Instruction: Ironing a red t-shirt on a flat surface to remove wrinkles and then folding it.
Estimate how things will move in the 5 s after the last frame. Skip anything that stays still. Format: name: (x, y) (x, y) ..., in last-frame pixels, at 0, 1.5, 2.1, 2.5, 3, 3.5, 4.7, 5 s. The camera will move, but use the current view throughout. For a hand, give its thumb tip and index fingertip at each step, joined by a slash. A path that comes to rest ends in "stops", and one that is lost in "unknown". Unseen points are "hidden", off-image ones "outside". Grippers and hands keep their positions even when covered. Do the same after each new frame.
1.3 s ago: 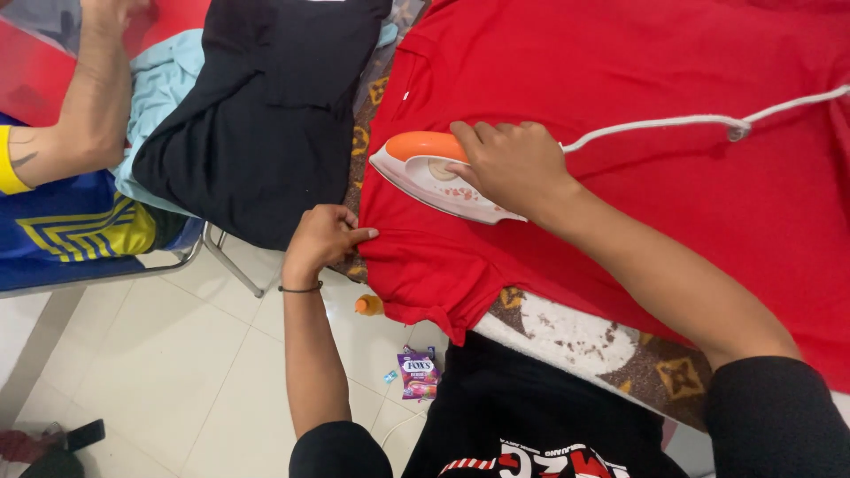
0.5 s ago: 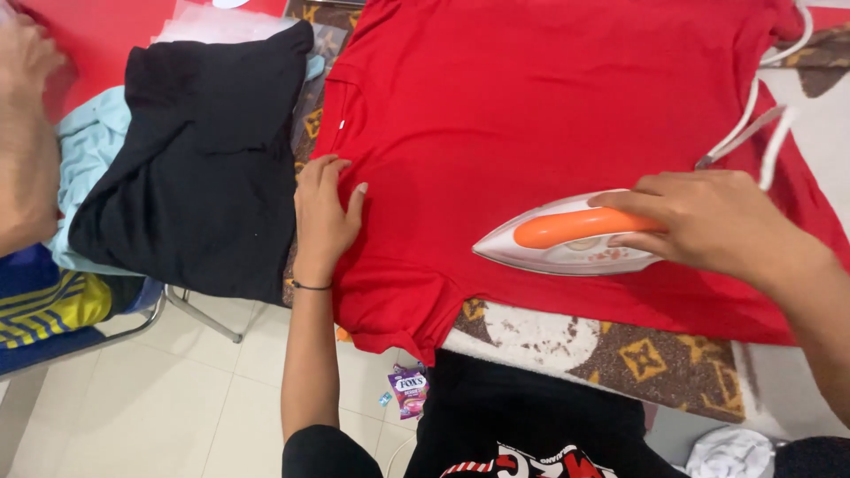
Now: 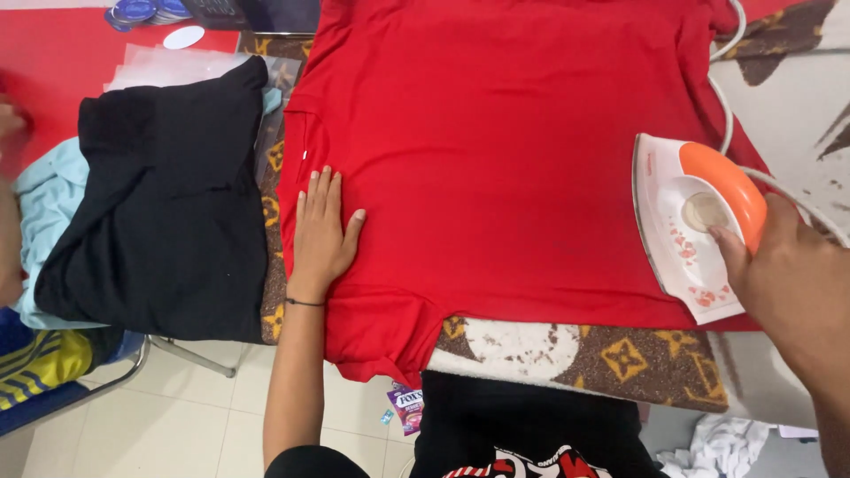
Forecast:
white and orange iron: (699, 226) (566, 115) (620, 134) (529, 131) (571, 157) (520, 147) (451, 123) (458, 134)
left hand: (361, 211)/(339, 174) (360, 206)/(339, 172) (362, 207)/(340, 172) (360, 208)/(339, 173) (360, 209)/(340, 174) (359, 209)/(337, 172) (342, 207)/(331, 168) (340, 206)/(330, 169)
right hand: (718, 229)/(767, 215) (589, 103)/(597, 66) (645, 128)/(683, 99) (544, 124)/(558, 78) (596, 151)/(603, 109) (534, 141)/(567, 110) (466, 114)/(464, 80) (477, 117)/(464, 90)

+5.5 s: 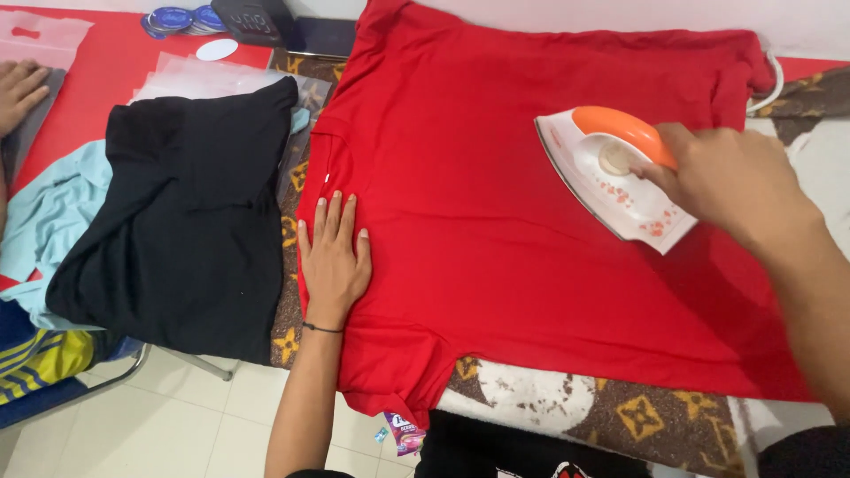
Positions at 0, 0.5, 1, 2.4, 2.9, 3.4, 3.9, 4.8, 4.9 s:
white and orange iron: (618, 175) (677, 232) (675, 253) (551, 234) (539, 255) (519, 260) (606, 304) (648, 312) (633, 311)
left hand: (362, 233)/(352, 196) (363, 232)/(352, 195) (365, 231)/(352, 195) (364, 233)/(350, 197) (338, 232)/(331, 200) (335, 235)/(320, 207) (338, 233)/(323, 207) (320, 233)/(320, 208) (310, 231)/(317, 208)
right hand: (637, 171)/(678, 144) (724, 230)/(712, 185) (702, 256)/(740, 234) (575, 244)/(594, 203) (576, 262)/(574, 223) (546, 276)/(538, 224) (654, 324)/(647, 274) (692, 323)/(703, 280) (677, 322)/(687, 279)

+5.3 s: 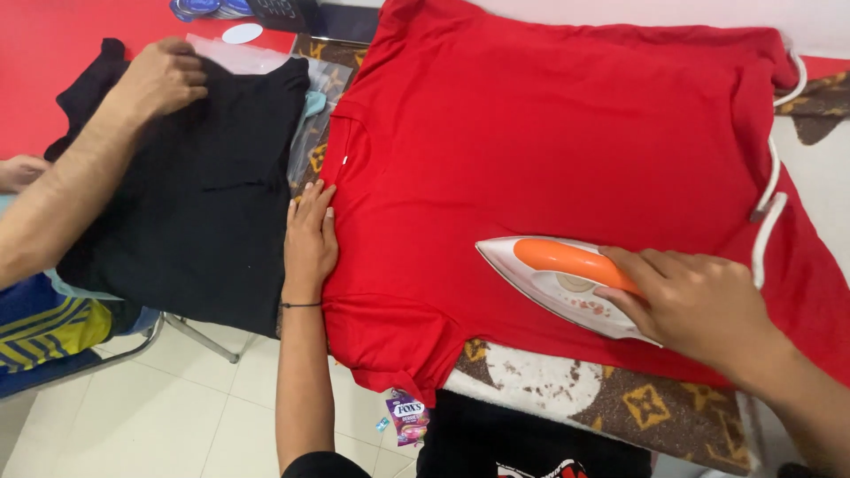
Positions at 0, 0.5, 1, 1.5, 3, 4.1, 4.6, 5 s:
white and orange iron: (571, 285) (464, 269) (415, 256) (498, 254) (716, 205) (566, 167) (522, 183) (520, 169)
left hand: (327, 213)/(335, 188) (324, 213)/(333, 189) (307, 211)/(319, 188) (334, 213)/(325, 187) (347, 217)/(333, 189) stops
right hand: (608, 293)/(610, 251) (493, 274)/(489, 241) (435, 256)/(432, 223) (527, 262)/(521, 225) (743, 197)/(787, 188) (580, 156)/(621, 138) (542, 172)/(551, 139) (542, 162)/(560, 134)

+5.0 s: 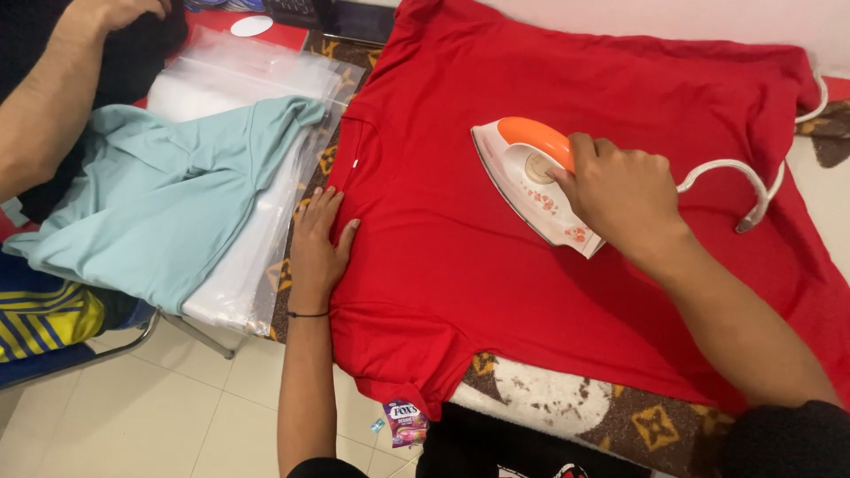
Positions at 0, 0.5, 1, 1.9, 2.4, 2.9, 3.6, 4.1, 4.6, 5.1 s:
white and orange iron: (538, 181) (547, 180) (630, 228) (714, 288) (622, 267) (511, 245) (477, 189) (581, 202) (695, 307) (627, 328)
left hand: (358, 220)/(343, 194) (356, 221)/(343, 195) (355, 221)/(343, 194) (353, 220)/(342, 195) (350, 220)/(343, 195) (344, 224)/(357, 206) (336, 223)/(346, 203) (327, 230)/(346, 203) (348, 223)/(346, 205) (315, 217)/(341, 207)
right hand: (562, 175)/(582, 147) (568, 178)/(595, 154) (676, 222)/(678, 183) (778, 301)/(771, 259) (666, 277)/(667, 234) (532, 245)/(535, 209) (496, 185)/(501, 151) (603, 200)/(614, 161) (748, 324)/(737, 275) (672, 350)/(661, 302)

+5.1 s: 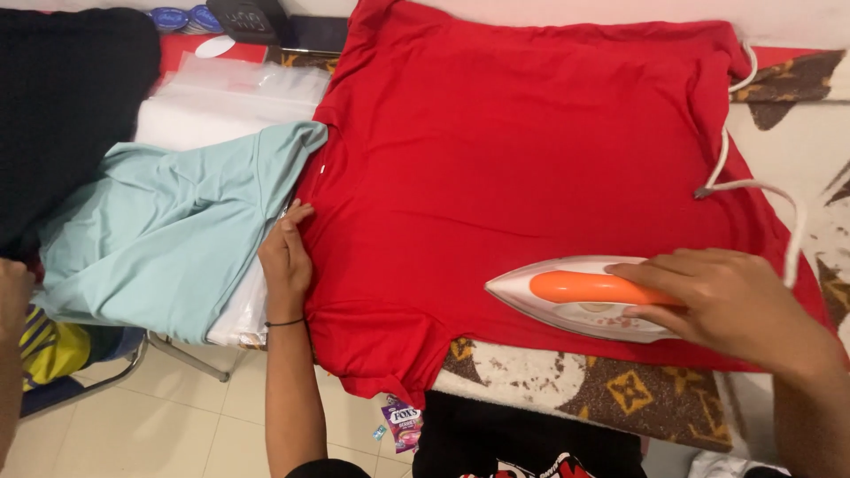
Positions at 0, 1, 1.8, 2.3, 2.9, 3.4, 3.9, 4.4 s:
white and orange iron: (591, 297) (435, 270) (727, 302) (712, 266) (673, 221) (568, 287) (430, 289) (443, 299)
left hand: (284, 221)/(310, 210) (267, 220)/(301, 209) (346, 236)/(325, 200) (346, 237)/(325, 201) (345, 235)/(324, 201) (331, 230)/(321, 205) (329, 293)/(305, 311) (310, 325)/(299, 335)
right hand: (634, 313)/(619, 268) (455, 272)/(442, 236) (791, 322)/(778, 284) (741, 271)/(773, 240) (711, 222)/(720, 185) (606, 299)/(599, 253) (450, 285)/(441, 252) (470, 289)/(454, 260)

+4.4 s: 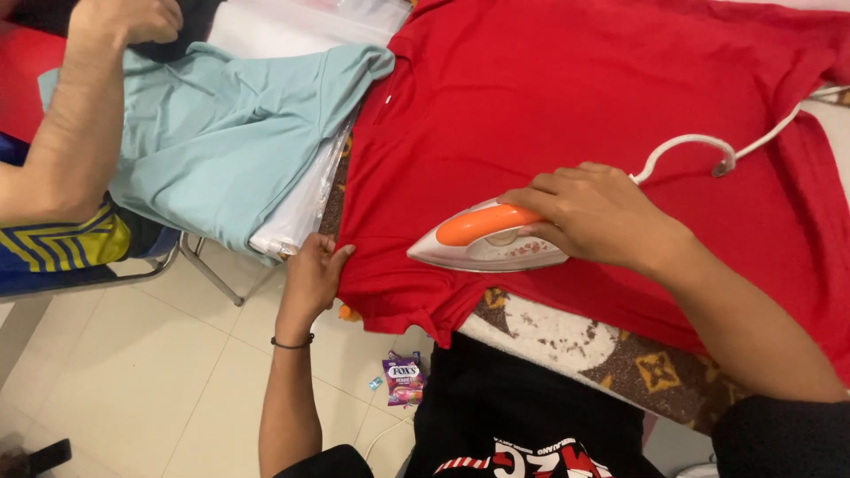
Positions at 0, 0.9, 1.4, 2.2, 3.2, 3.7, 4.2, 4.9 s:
white and orange iron: (491, 239) (613, 235) (465, 245) (633, 255) (779, 147) (659, 79) (533, 39) (516, 21)
red t-shirt: (598, 153) (580, 156) (596, 157) stops
left hand: (349, 246)/(336, 255) (440, 340)/(417, 337) (359, 185)/(355, 186) (377, 193)/(349, 182) (488, 131)/(486, 85) (455, 105)/(441, 67) (424, 103)/(420, 64) (433, 104)/(425, 69)
right hand: (522, 232)/(511, 202) (661, 229)/(644, 188) (489, 238)/(476, 208) (682, 266)/(668, 216) (798, 132)/outside (676, 61)/(714, 48) (541, 20)/outside (524, 0)/outside

